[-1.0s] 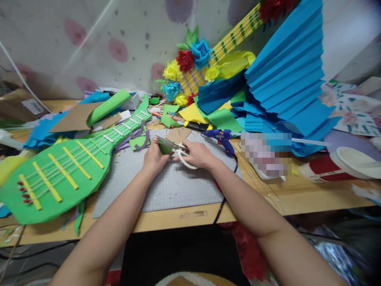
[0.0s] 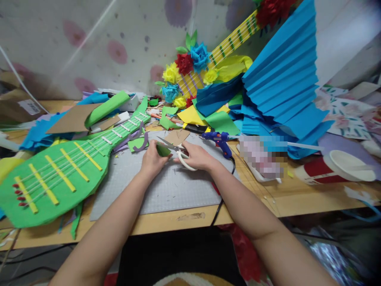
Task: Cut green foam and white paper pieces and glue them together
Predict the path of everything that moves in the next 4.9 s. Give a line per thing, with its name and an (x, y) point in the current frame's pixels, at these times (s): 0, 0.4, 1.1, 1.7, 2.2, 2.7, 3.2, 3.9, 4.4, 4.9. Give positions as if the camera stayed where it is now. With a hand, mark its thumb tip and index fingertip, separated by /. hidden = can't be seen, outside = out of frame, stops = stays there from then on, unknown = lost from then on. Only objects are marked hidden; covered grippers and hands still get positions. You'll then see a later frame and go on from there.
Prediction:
white-handled scissors: (179, 153) (176, 153) (176, 152) (178, 153) (176, 153) (176, 153) (175, 153) (178, 149) (184, 142) (184, 139)
left hand: (170, 155)/(162, 145) (168, 154)/(156, 149) (168, 154)/(156, 148) (168, 153)/(156, 148) (168, 155)/(157, 147) (168, 155)/(158, 146) (169, 155)/(159, 146) (169, 154)/(160, 146) (174, 157)/(164, 141) (166, 143)/(177, 159)
right hand: (174, 162)/(180, 152) (172, 162)/(179, 153) (174, 159)/(180, 153) (174, 158)/(180, 154) (172, 159)/(179, 154) (172, 160)/(179, 154) (173, 159)/(180, 155) (175, 154)/(181, 153) (187, 148)/(188, 143) (174, 151)/(171, 143)

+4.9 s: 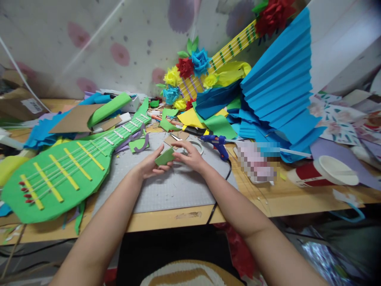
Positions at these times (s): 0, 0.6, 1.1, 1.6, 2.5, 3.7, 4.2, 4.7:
white-handled scissors: (187, 144) (187, 144) (187, 144) (183, 142) (185, 140) (174, 158) (174, 158) (178, 152)
small green square piece: (165, 157) (173, 153) (173, 152) (164, 151) (164, 152) (156, 149) stops
left hand: (167, 144)/(176, 160) (168, 144)/(170, 149) (162, 142)/(165, 146) (170, 152)/(175, 147) (171, 158)/(166, 142) (167, 152)/(154, 147) stops
right hand: (174, 152)/(171, 145) (177, 149)/(178, 151) (179, 145)/(180, 148) (183, 148)/(181, 144) (183, 147)/(187, 141) (171, 168)/(177, 158) (172, 167)/(177, 158) (175, 155)/(180, 151)

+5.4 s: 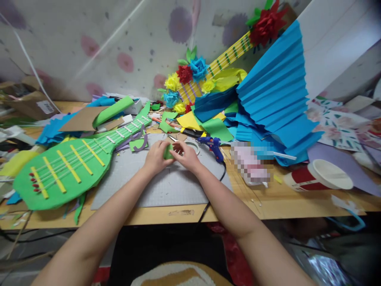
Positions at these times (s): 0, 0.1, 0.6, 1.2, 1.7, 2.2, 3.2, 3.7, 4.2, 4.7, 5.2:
small green square piece: (169, 151) (170, 151) (171, 149) (186, 137) (179, 137) (165, 150) (175, 134) (170, 153) (170, 152) (170, 152) (162, 151)
green and purple miniature chair: (139, 143) (139, 143) (140, 140) (164, 147) (165, 150) (159, 150) (154, 140) (147, 142) (152, 145) (156, 145) (139, 131)
left hand: (175, 157)/(171, 145) (176, 157)/(174, 145) (143, 151)/(134, 129) (166, 156)/(158, 135) (170, 162)/(160, 136) (171, 163)/(160, 136) (162, 151)/(148, 132) (157, 151)/(139, 135) (160, 156)/(146, 139) (160, 158)/(146, 137) (147, 142)/(130, 127)
right hand: (172, 151)/(173, 145) (172, 153)/(172, 145) (177, 149)/(178, 141) (192, 137)/(195, 134) (187, 136)/(193, 137) (170, 144)/(172, 145) (185, 130)/(184, 129) (176, 146)/(176, 145) (176, 145)/(177, 145) (177, 144)/(175, 143) (168, 144)/(168, 140)

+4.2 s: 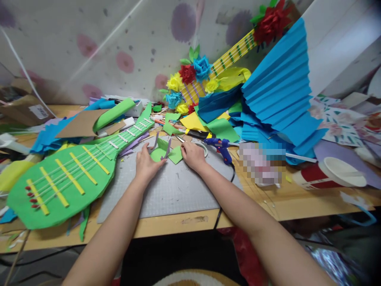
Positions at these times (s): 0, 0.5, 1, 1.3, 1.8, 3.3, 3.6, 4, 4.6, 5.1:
small green square piece: (176, 155) (177, 155) (168, 154) (143, 151) stops
green and purple miniature chair: (160, 149) (162, 150) (144, 136) (131, 133) (119, 132) (137, 137) (151, 139) (140, 138) stops
green paper lute with yellow frets: (70, 168) (70, 168) (72, 167) (68, 170) (55, 177) (61, 175) stops
thin pale stick: hidden hidden hidden hidden hidden (173, 120) (180, 139) (184, 141) (184, 143) (185, 145)
left hand: (166, 160)/(150, 143) (166, 163)/(151, 141) (151, 146)/(132, 131) (141, 143)/(121, 128) (129, 143)/(108, 128) (146, 144)/(126, 131) (159, 147)/(141, 128) (176, 156)/(178, 148) (169, 152)/(167, 141) (174, 153)/(168, 138)
right hand: (182, 148)/(182, 148) (183, 147)/(181, 146) (173, 147)/(173, 143) (164, 134)/(161, 134) (164, 134)/(162, 135) (180, 118)/(176, 116) (184, 142)/(182, 140) (187, 143)/(186, 141) (189, 144)/(187, 141) (190, 144)/(189, 142)

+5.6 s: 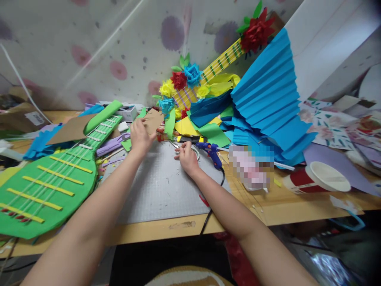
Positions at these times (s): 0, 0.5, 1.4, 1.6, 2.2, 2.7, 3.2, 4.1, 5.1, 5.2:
white-handled scissors: (188, 150) (188, 150) (183, 158) (184, 162) (181, 159) (187, 151) (192, 150) (182, 164) (172, 172) (172, 171)
small brown cardboard piece: (153, 122) (157, 130) (153, 139) stops
thin pale stick: (176, 149) (173, 149) (157, 163) (155, 160) (148, 153) (137, 150) (96, 151) (157, 162) (162, 168) (162, 167)
left hand: (156, 131)/(146, 120) (157, 130)/(160, 135) (155, 162)/(158, 163) (155, 160)/(155, 160) (148, 156)/(151, 156) (140, 155)/(142, 149) (103, 153)/(102, 143) (154, 160)/(159, 161) (163, 169)/(164, 172) (163, 169)/(162, 172)
right hand: (181, 149)/(181, 148) (172, 153)/(172, 158) (187, 160)/(190, 160) (185, 163)/(187, 163) (181, 162)/(186, 160) (187, 161)/(188, 158) (191, 160)/(193, 159) (177, 171)/(187, 165) (169, 182)/(176, 167) (169, 182)/(177, 168)

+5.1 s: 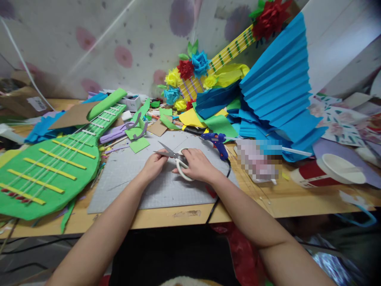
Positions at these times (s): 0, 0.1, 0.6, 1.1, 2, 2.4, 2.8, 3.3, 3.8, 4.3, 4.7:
white-handled scissors: (177, 160) (177, 159) (175, 160) (177, 158) (181, 155) (180, 157) (180, 159) (189, 150) (194, 160) stops
thin pale stick: (167, 156) (166, 155) (168, 154) (171, 155) hidden hidden hidden (165, 148) (164, 151) (164, 151) (172, 147)
left hand: (168, 157)/(169, 160) (167, 157)/(167, 160) (167, 155)/(170, 157) (172, 155)/(174, 159) (175, 155)/(178, 157) (176, 155)/(177, 158) (176, 156)/(177, 161) (164, 145)/(165, 144) (164, 149)/(165, 146) (164, 148)/(162, 146) (172, 148)/(170, 146)
right hand: (173, 170)/(181, 157) (173, 170)/(181, 157) (170, 163)/(180, 160) unknown

